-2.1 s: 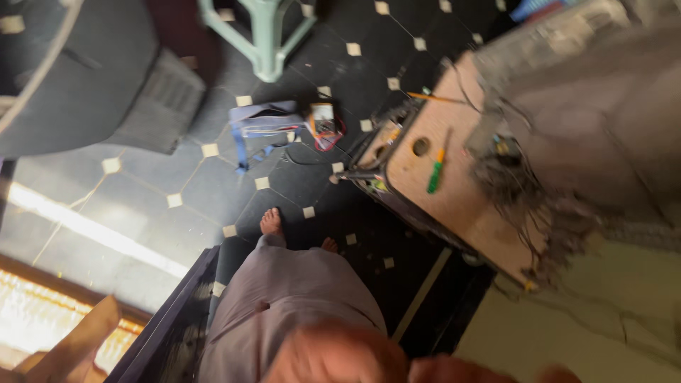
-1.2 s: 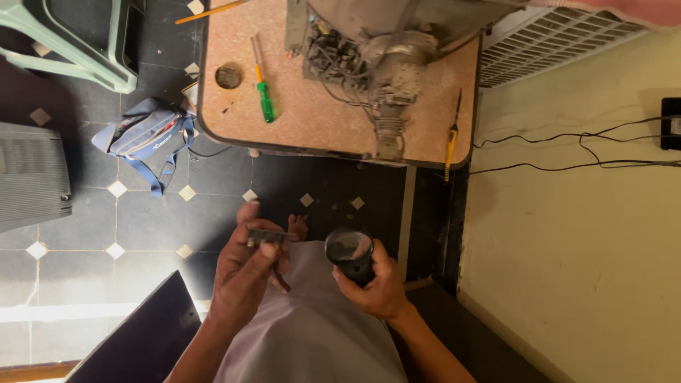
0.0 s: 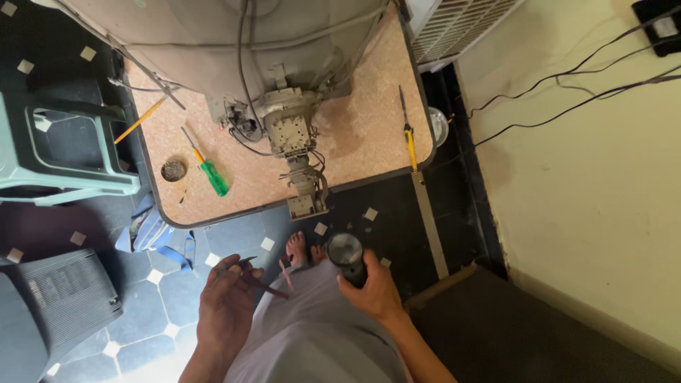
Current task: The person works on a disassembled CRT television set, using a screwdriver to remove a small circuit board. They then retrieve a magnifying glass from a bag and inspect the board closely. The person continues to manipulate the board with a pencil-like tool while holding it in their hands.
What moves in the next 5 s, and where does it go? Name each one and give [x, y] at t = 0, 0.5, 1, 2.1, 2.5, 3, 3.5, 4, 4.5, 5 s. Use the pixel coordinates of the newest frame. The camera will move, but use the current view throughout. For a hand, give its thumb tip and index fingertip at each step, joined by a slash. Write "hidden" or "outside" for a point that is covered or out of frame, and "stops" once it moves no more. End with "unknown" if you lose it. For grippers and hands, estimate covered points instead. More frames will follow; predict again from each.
small green circuit board with ribbon cable: [240, 266] [284, 263] [303, 279] [283, 251] [274, 242] [241, 242] [162, 276] [167, 258] [172, 238] [195, 241]
black magnifying glass: [347, 256] [386, 245] [391, 235] [378, 140] stops
left hand: [233, 272]/[238, 257] [287, 259]/[286, 251] [303, 281]/[299, 274] [278, 254]/[273, 247] [266, 246]/[269, 238] [225, 248]/[235, 241] [132, 274]/[161, 268] [178, 262]/[175, 252] [179, 242]/[167, 234] [202, 240]/[193, 237]
right hand: [340, 278]/[354, 259] [387, 264]/[399, 244] [400, 257]/[406, 230] [368, 156]/[385, 149] [365, 155]/[384, 141] [292, 260]/[276, 234] [260, 263]/[257, 259] [220, 273]/[196, 279] [251, 256]/[218, 239] [280, 243]/[280, 237]

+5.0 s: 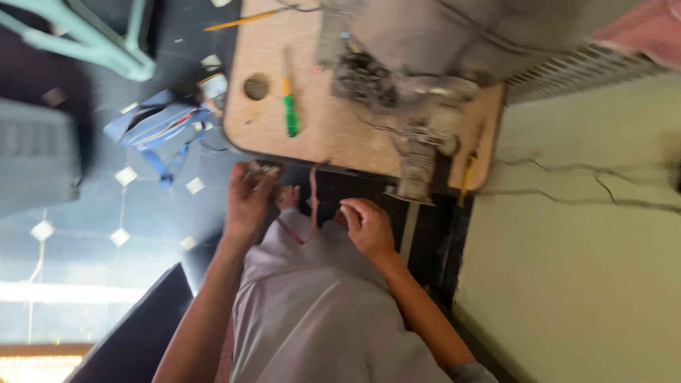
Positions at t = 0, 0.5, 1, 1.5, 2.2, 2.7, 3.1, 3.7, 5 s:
small green circuit board with ribbon cable: [264, 170] [251, 214] [160, 262] [82, 217] hidden hidden hidden hidden hidden
blue shoulder bag: [158, 124] [158, 124] [158, 124] [158, 124] [137, 118] [151, 117] [168, 125] [157, 122] [155, 118]
left hand: [271, 172]/[263, 165] [262, 244]/[254, 193] [166, 260]/[160, 245] [92, 205]/[97, 202] [127, 127]/[125, 128] [143, 142]/[119, 121] [144, 140]/[116, 120] [138, 138]/[121, 125] [106, 111]/[113, 116]
right hand: [342, 208]/[340, 202] [361, 228]/[359, 223] [276, 215]/[273, 209] [193, 168]/[192, 171] [165, 113]/[161, 115] [181, 103]/[174, 98] [200, 95]/[195, 98] [189, 115]/[186, 112] [136, 126]/[139, 128]

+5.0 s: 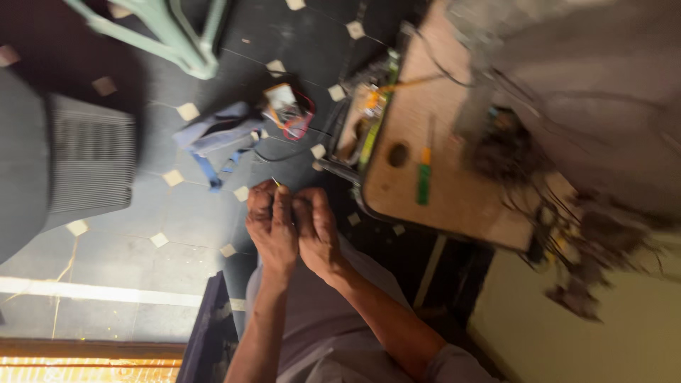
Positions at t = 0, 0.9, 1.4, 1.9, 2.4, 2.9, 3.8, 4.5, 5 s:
small green circuit board with ribbon cable: hidden hidden hidden hidden hidden hidden [341, 263] [313, 340] [263, 346]
thin yellow pencil-like tool: [279, 185] [417, 160] [408, 153] [408, 155] [406, 152] [414, 157] [414, 259] [363, 382] [306, 382]
left hand: [283, 190]/[285, 193] [406, 176]/[397, 139] [399, 169]/[397, 140] [399, 169]/[396, 140] [399, 168]/[396, 140] [401, 172]/[396, 137] [379, 280]/[335, 232] [347, 355]/[279, 318] [299, 356]/[234, 327]
right hand: [300, 203]/[298, 201] [425, 165]/[420, 158] [416, 159]/[410, 153] [417, 161]/[409, 155] [414, 159]/[406, 152] [425, 163]/[417, 163] [433, 267]/[417, 253] outside/[365, 370] [337, 381]/[317, 381]

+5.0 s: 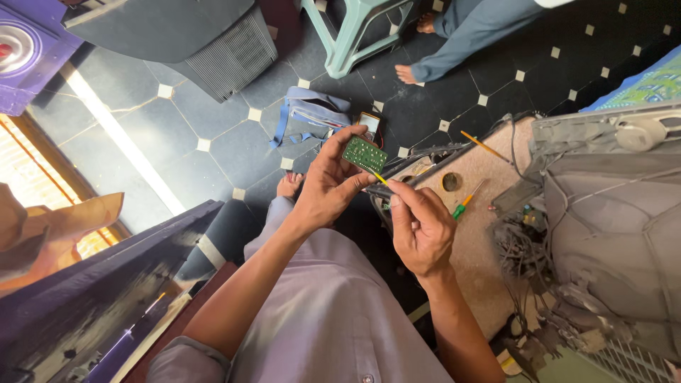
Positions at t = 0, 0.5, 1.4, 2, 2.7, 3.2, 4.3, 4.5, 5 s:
small green circuit board with ribbon cable: [364, 154] [345, 137] [347, 147] [358, 151] [356, 151] [359, 155] [369, 158] stops
thin yellow pencil-like tool: [383, 181] [360, 160] [364, 168] [374, 169] [381, 172] [390, 177] [390, 181] stops
left hand: [374, 179]/[364, 128] [355, 159]/[343, 110] [358, 164]/[341, 127] [366, 168]/[353, 131] [366, 171]/[354, 132] [368, 173]/[357, 137] [376, 178]/[365, 141] stops
right hand: [398, 196]/[395, 179] [373, 174]/[368, 155] [379, 184]/[374, 167] [387, 181]/[383, 165] [394, 184]/[391, 169] [403, 189]/[402, 174] [406, 192]/[405, 178] stops

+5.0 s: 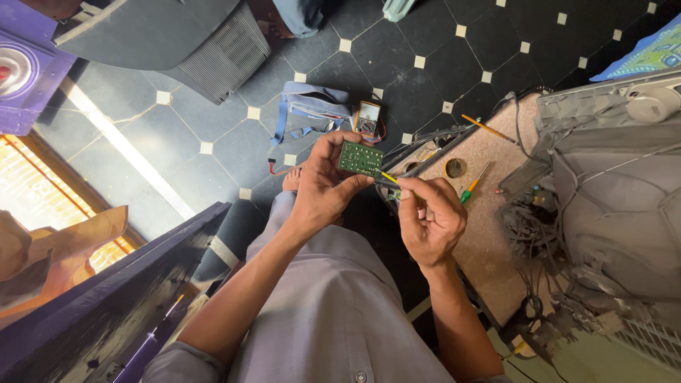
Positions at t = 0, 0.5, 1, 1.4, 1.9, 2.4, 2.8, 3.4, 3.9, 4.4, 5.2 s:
small green circuit board with ribbon cable: [361, 160] [345, 159] [336, 158] [339, 161] [342, 163] [365, 170] [390, 178] [385, 170] [378, 170] [375, 171] [387, 173]
thin yellow pencil-like tool: [392, 179] [364, 164] [344, 159] [344, 159] [348, 162] [385, 182] [409, 205] [402, 198] [396, 193] [404, 190] [426, 192]
left hand: [370, 179]/[359, 138] [354, 178]/[343, 140] [346, 176]/[336, 139] [349, 178]/[339, 142] [352, 182]/[342, 146] [374, 187]/[368, 153] [397, 196]/[393, 161] [392, 187]/[385, 152] [384, 186]/[383, 149] [379, 192]/[383, 145] [389, 193]/[394, 150]
right hand: [407, 188]/[404, 174] [381, 173]/[377, 161] [359, 170]/[354, 156] [358, 175]/[352, 159] [365, 179]/[358, 164] [394, 195]/[392, 180] [419, 218]/[419, 206] [409, 211]/[410, 197] [407, 201]/[404, 189] [414, 198]/[409, 189] [437, 201]/[438, 188]

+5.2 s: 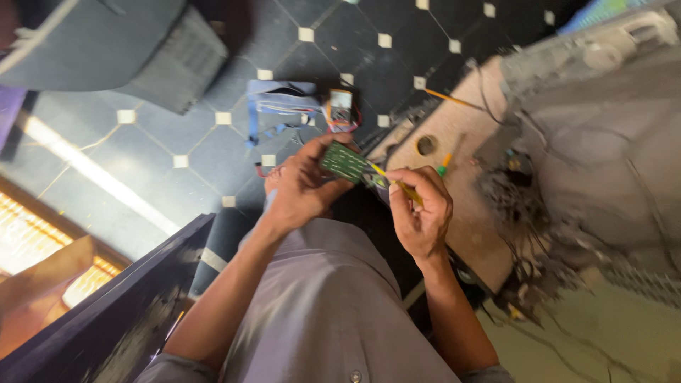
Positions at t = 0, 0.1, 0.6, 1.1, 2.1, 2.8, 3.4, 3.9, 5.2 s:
small green circuit board with ribbon cable: [344, 162] [348, 161] [379, 157] [414, 132] [402, 135] [413, 140] [416, 141] [418, 142] [423, 147]
thin yellow pencil-like tool: [385, 174] [423, 173] [435, 162] [435, 145] [447, 170] [442, 153] [445, 148] [445, 147] [444, 153]
left hand: [350, 182]/[346, 136] [354, 182]/[349, 139] [390, 172]/[373, 137] [420, 151]/[409, 114] [414, 154]/[401, 122] [424, 166]/[417, 120] [427, 168]/[422, 122] [429, 170]/[424, 124] [433, 177]/[428, 129]
right hand: [398, 182]/[397, 169] [426, 183]/[426, 170] [438, 169]/[438, 164] [434, 156]/[437, 147] [454, 178]/[450, 172] [450, 160]/[451, 150] [452, 161]/[455, 147] [452, 163]/[459, 148] [451, 168]/[456, 153]

